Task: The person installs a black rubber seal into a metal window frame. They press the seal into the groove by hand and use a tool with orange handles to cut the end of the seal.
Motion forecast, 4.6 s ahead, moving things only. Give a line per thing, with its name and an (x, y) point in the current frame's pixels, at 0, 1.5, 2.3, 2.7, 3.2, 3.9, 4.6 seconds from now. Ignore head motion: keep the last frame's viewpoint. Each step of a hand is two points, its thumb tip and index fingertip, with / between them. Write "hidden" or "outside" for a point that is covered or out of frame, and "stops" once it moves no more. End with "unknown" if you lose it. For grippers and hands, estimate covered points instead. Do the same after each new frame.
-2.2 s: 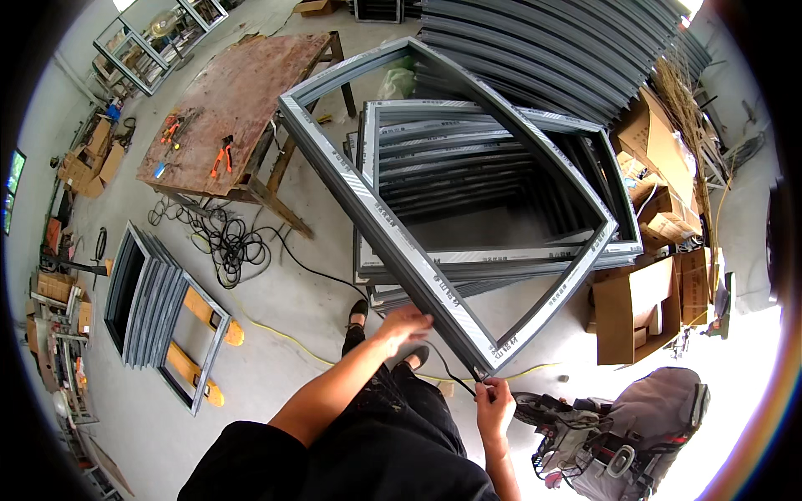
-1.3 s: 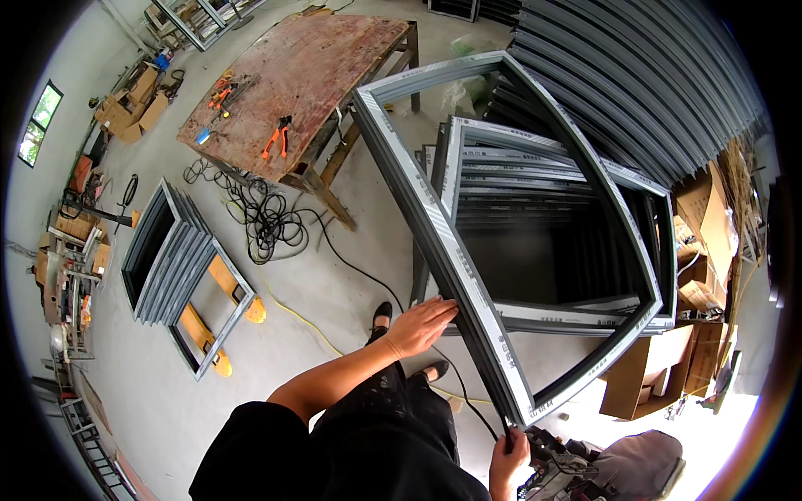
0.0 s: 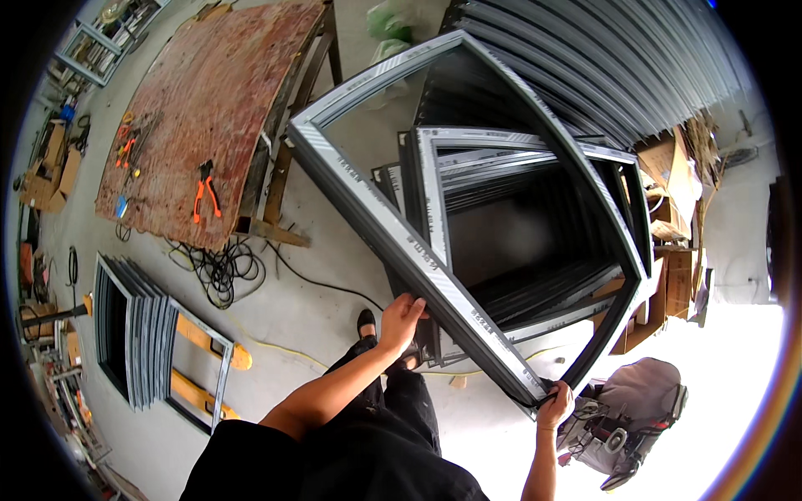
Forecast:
grey metal window frame: (476, 213) (542, 301) (537, 310) (535, 316) (539, 307) (537, 302) (529, 309)
black rubber seal strip: (482, 363) (399, 378) (362, 386) (360, 389) (356, 384) (355, 390) (368, 396)
left hand: (422, 301)/(418, 310) (394, 310)/(395, 316) (412, 320)/(406, 322) (402, 333)/(398, 339) (404, 327)/(404, 327) (391, 350)/(387, 350) (382, 360)/(379, 365)
right hand: (559, 390)/(557, 386) (404, 417)/(420, 404) (345, 423)/(332, 420) (346, 419)/(333, 415) (341, 413)/(329, 413) (341, 407)/(339, 405) (360, 418)/(365, 410)

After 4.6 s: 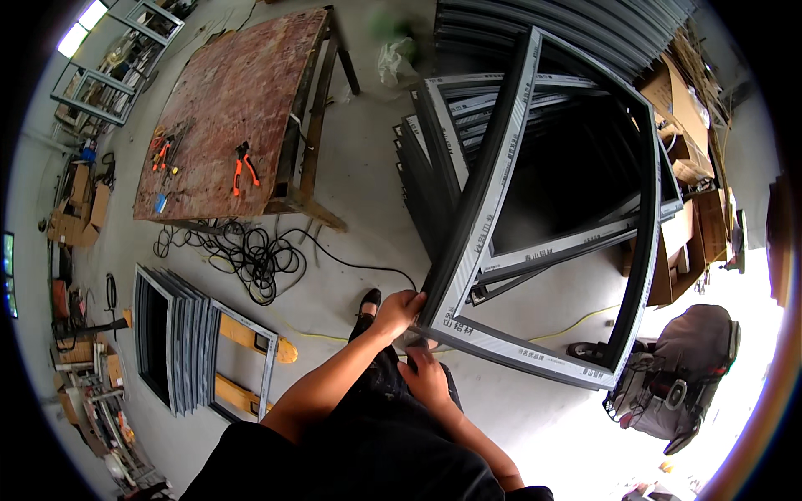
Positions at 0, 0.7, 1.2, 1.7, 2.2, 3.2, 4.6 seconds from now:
grey metal window frame: (558, 219) (558, 208) (537, 207) (482, 96) (478, 50) (528, 209) (529, 230)
black rubber seal strip: (411, 336) (393, 268) (383, 294) (316, 283) (316, 283) (348, 373) (410, 321)
orange-handled cutting pliers: (243, 168) (243, 168) (243, 168) (243, 168) (249, 182) (450, 323) (429, 388)
left hand: (421, 295)/(421, 305) (443, 257)/(439, 254) (428, 310)/(423, 310) (245, 185)/(237, 186) (246, 196)/(243, 192) (446, 354)/(429, 348) (402, 325)/(408, 332)
right hand: (404, 361)/(409, 354) (485, 200)/(510, 179) (493, 198)/(514, 179) (484, 191)/(508, 173) (503, 198)/(521, 174) (453, 345)/(455, 299) (452, 403)/(420, 377)

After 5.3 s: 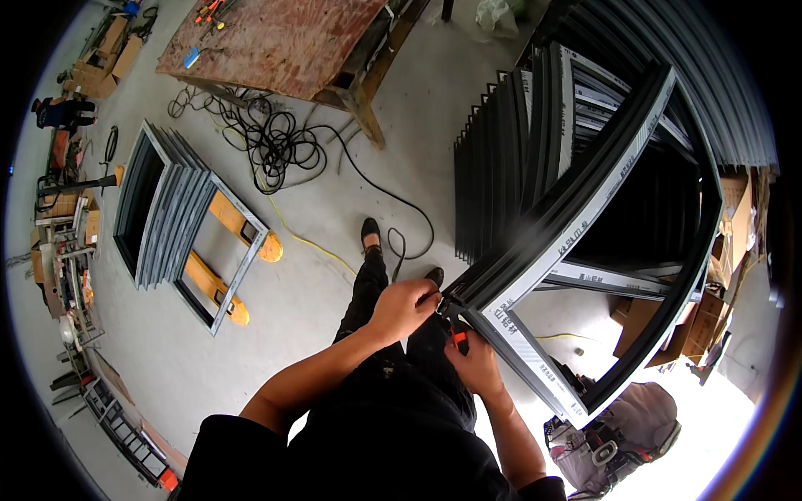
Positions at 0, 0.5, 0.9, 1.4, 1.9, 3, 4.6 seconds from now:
grey metal window frame: (601, 257) (597, 251) (597, 250) (622, 260) (628, 153) (646, 187) (655, 185)
black rubber seal strip: (432, 298) (434, 297) (433, 297) (391, 279) (381, 281) (405, 259) (407, 260)
orange-handled cutting pliers: (456, 331) (452, 325) (448, 326) (458, 332) (315, 9) (274, 7) (274, 7)
left hand: (437, 297)/(430, 299) (435, 295)/(427, 296) (434, 293)/(428, 293) (448, 297)/(439, 292) (473, 279)/(465, 277) (488, 259)/(481, 259) (475, 278)/(467, 274)
right hand: (452, 347)/(458, 330) (448, 340)/(454, 316) (444, 337)/(454, 318) (439, 335)/(428, 310) (313, 33)/(313, 44) (433, 325)/(425, 332) (448, 327)/(440, 330)

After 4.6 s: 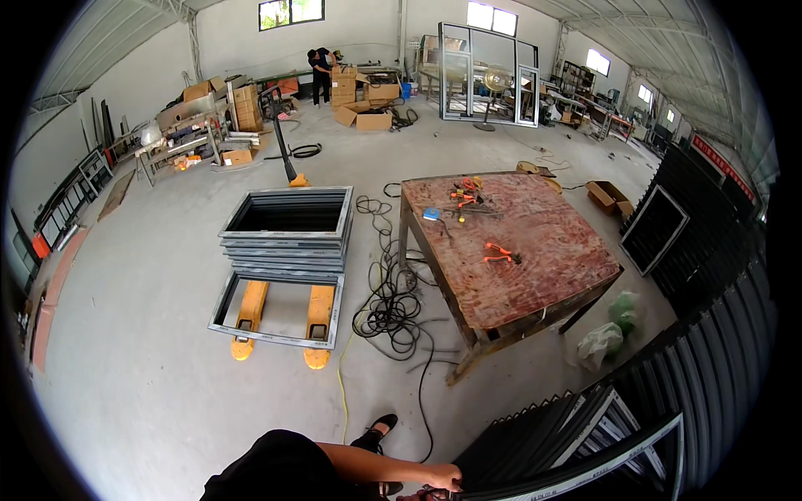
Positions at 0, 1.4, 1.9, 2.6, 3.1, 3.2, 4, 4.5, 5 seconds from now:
grey metal window frame: (614, 473) (620, 471) (621, 468) (630, 462) (652, 437) (654, 432) (657, 416) (657, 426) (638, 446)
left hand: (458, 490)/(452, 486) (385, 169)/(377, 151) (386, 175)/(378, 158) (377, 165)/(372, 156) (381, 156)/(376, 146) (382, 157)/(378, 148) (444, 390)/(441, 394) (459, 460)/(454, 461) (457, 487)/(452, 481)
right hand: (432, 496)/(425, 495) outside outside outside (451, 487)/(465, 477) (451, 482)/(466, 472) (451, 476)/(463, 467) (454, 485)/(465, 477) (448, 496)/(459, 489)

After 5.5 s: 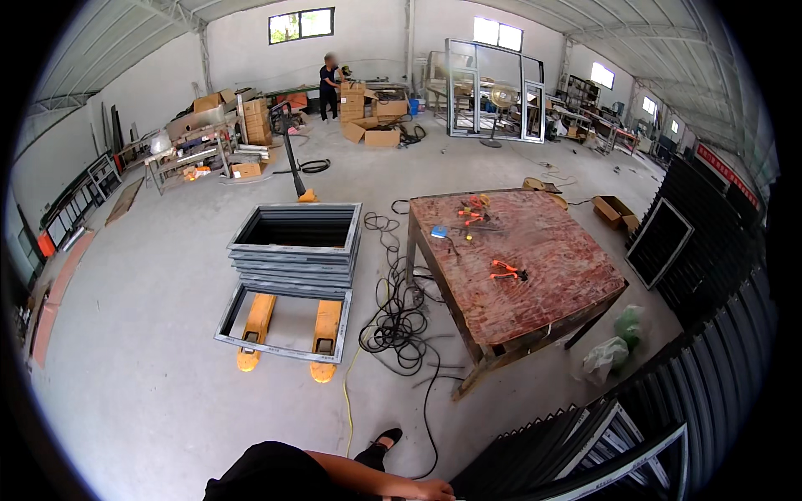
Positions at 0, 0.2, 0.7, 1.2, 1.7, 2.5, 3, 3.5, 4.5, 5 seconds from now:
grey metal window frame: (620, 476) (616, 483) outside outside outside (579, 497) stops
black rubber seal strip: (432, 470) (429, 474) outside (464, 498) outside (434, 481) (413, 485) (415, 500) (414, 487) (407, 490)
left hand: (458, 500)/outside outside outside outside outside (492, 435)/(489, 438) (491, 451)/(485, 457) (486, 469)/(482, 474) outside outside

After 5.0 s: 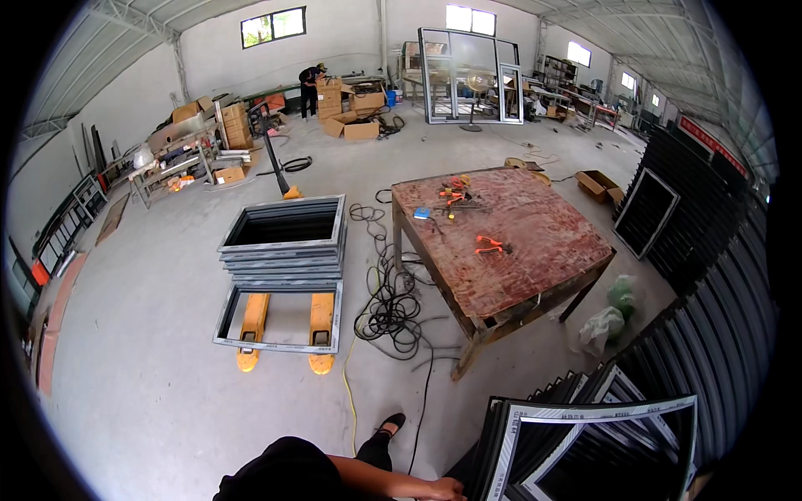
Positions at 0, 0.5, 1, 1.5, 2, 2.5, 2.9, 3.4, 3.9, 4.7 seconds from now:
grey metal window frame: (591, 461) (580, 486) (582, 478) (615, 437) (607, 394) (619, 440) (612, 453) (601, 468) (614, 467) (613, 470)
black rubber seal strip: (411, 466) (434, 499) outside (532, 419) (540, 400) (547, 420) (521, 476) (509, 454) (513, 442) (476, 478)
left hand: (465, 500)/outside outside (464, 480)/(461, 484) (533, 392)/(530, 398) (543, 393)/(539, 398) (545, 395)/(541, 401) (515, 440)/(510, 446) (517, 422)/(511, 427) (549, 409)/(544, 414) (543, 412)/(536, 419)
right hand: outside outside outside (536, 433)/(535, 438) (547, 419)/(547, 427) (557, 434)/(553, 442) (533, 489)/(535, 493) (517, 468)/(519, 474) (482, 462)/(493, 459) outside

